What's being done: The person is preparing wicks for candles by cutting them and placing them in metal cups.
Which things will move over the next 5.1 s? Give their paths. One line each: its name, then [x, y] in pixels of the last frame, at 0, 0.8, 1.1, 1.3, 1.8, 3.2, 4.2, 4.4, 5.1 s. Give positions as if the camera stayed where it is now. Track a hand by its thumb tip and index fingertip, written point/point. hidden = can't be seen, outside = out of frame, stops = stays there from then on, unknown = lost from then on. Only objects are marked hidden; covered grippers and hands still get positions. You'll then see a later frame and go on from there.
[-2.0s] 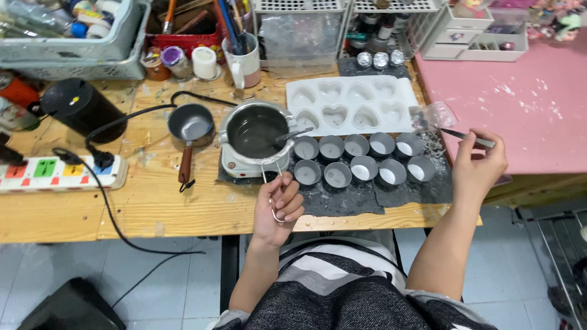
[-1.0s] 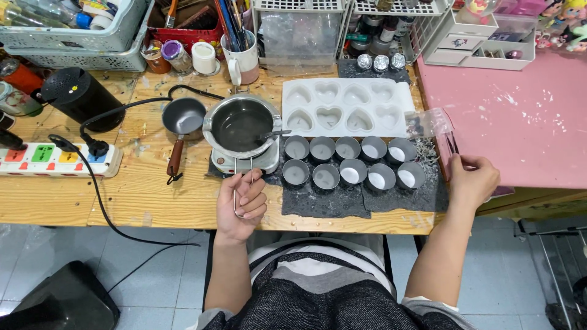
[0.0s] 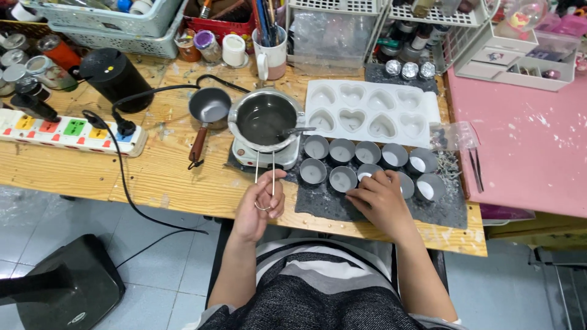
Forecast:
small round metal cup: [342, 179] [274, 122] [259, 120] [259, 121] [255, 118] stops
white silicone heart mold: [369, 112] [369, 112] [369, 112] [369, 112] [369, 112] [381, 112] stops
left hand: [263, 179]/[284, 176] [264, 180]/[286, 178] [263, 180]/[285, 177] [264, 181]/[287, 176] [266, 187]/[289, 173] [360, 124]/[336, 95] [349, 92]/[347, 86] [346, 90]/[344, 87] [345, 90]/[342, 88]
right hand: [349, 199]/[351, 194] [281, 141]/[284, 135] [268, 127]/[272, 128] [267, 128]/[279, 126] [348, 110]/[351, 108] [360, 88]/[357, 82] [369, 67]/[370, 63] [365, 67]/[365, 64] [357, 70]/[360, 65]

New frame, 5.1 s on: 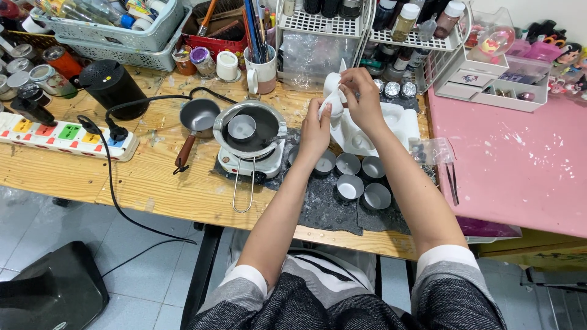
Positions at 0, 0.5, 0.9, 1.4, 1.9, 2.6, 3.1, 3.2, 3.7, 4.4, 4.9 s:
translucent grey wax piece with wick: hidden hidden hidden hidden hidden [342, 107] [368, 97] [368, 98] [361, 126] [357, 150] [359, 150]
left hand: [329, 104]/[327, 103] [324, 105]/[323, 100] [322, 106]/[324, 102] [327, 107]/[328, 101] [327, 106]/[329, 102] [337, 113]/[331, 96] [325, 114]/[321, 102] [326, 117]/[324, 104] [354, 129]/[352, 121] [359, 144]/[357, 136] [358, 141]/[358, 136]
right hand: [340, 86]/[342, 82] [341, 116]/[343, 101] [336, 126]/[341, 113] [335, 126]/[341, 117] [341, 129]/[344, 124] [340, 116]/[344, 110] [379, 92]/[376, 92] [380, 94]/[377, 96] [374, 124]/[373, 121] [370, 148]/[368, 141] [371, 144]/[371, 139]

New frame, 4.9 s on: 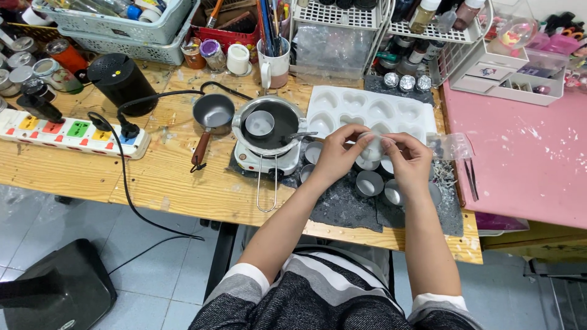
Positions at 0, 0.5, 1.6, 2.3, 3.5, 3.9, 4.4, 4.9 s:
translucent grey wax piece with wick: [371, 148] [369, 131] [379, 133] hidden [367, 138] stops
left hand: [371, 139]/[370, 134] [352, 125]/[355, 122] [364, 135]/[363, 131] [353, 145]/[350, 141] [364, 138]/[365, 132] [362, 137]/[362, 131] [358, 133]/[359, 125] [355, 131]/[359, 126]
right hand: [383, 142]/[383, 137] [418, 131]/[415, 128] [477, 129]/[476, 128] [285, 110]/[293, 109] [377, 135]/[374, 133] [370, 140]/[370, 134] [372, 139]/[374, 131] [381, 130]/[382, 123]

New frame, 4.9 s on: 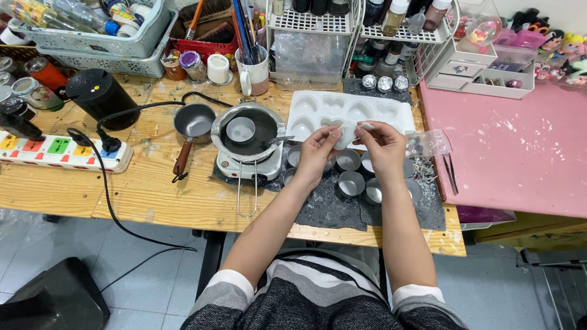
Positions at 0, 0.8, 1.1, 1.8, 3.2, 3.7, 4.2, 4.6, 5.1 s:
translucent grey wax piece with wick: [347, 136] [357, 130] [362, 128] [407, 113] [381, 115] [373, 122] [367, 124] [369, 149] [350, 131]
left hand: [335, 133]/[340, 128] [344, 136]/[343, 127] [343, 137]/[341, 126] [350, 144]/[347, 134] [258, 124]/[255, 120] [277, 124]/[271, 110] [381, 194]/[378, 182] [345, 140]/[357, 138] [341, 140]/[343, 132]
right hand: [360, 131]/[361, 124] [369, 130]/[373, 121] [378, 124]/[382, 118] [417, 116]/[424, 113] [390, 117]/[395, 112] [383, 122]/[388, 116] [379, 128]/[382, 120] [371, 142]/[378, 143] [364, 141]/[361, 134]

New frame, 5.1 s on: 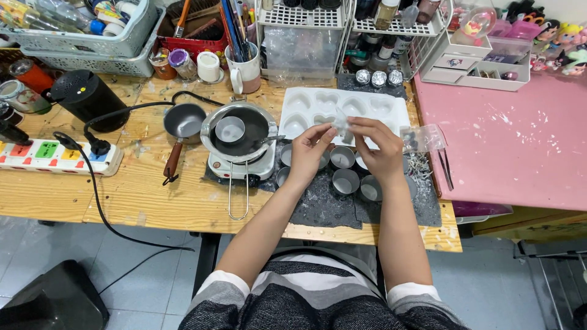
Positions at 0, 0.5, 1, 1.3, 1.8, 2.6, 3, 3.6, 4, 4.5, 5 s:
translucent grey wax piece with wick: [340, 124] [342, 128] [341, 133] [338, 132] [336, 134] [338, 130] [339, 130] [334, 134] [334, 130] stops
right hand: [355, 133]/[351, 126] [345, 140]/[345, 120] [349, 135]/[345, 129] [347, 135]/[346, 128] [340, 137]/[343, 130] [352, 129]/[353, 126] [351, 128]/[351, 124] [341, 138]/[343, 132] [349, 129]/[348, 129] [345, 134]/[347, 125] [350, 129]/[353, 125]

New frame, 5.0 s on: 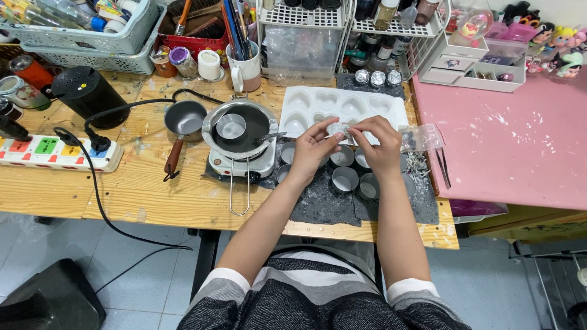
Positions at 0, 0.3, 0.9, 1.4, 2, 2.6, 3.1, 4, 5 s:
translucent grey wax piece with wick: [338, 130] [339, 129] hidden hidden [344, 130] [341, 131] [342, 132] [344, 134] [352, 139]
left hand: [338, 136]/[337, 119] [339, 135]/[338, 121] [344, 139]/[342, 124] [343, 141]/[341, 137] [341, 135]/[340, 120] [346, 138]/[344, 122] [346, 138]/[345, 122] [348, 141]/[346, 125] [350, 145]/[352, 130]
right hand: [352, 130]/[355, 126] [362, 120]/[364, 120] [267, 128]/[265, 122] [274, 113]/[277, 110] [357, 135]/[357, 126] [352, 135]/[354, 128] [355, 134]/[354, 129] [367, 125]/[370, 126] [442, 160]/[444, 167]

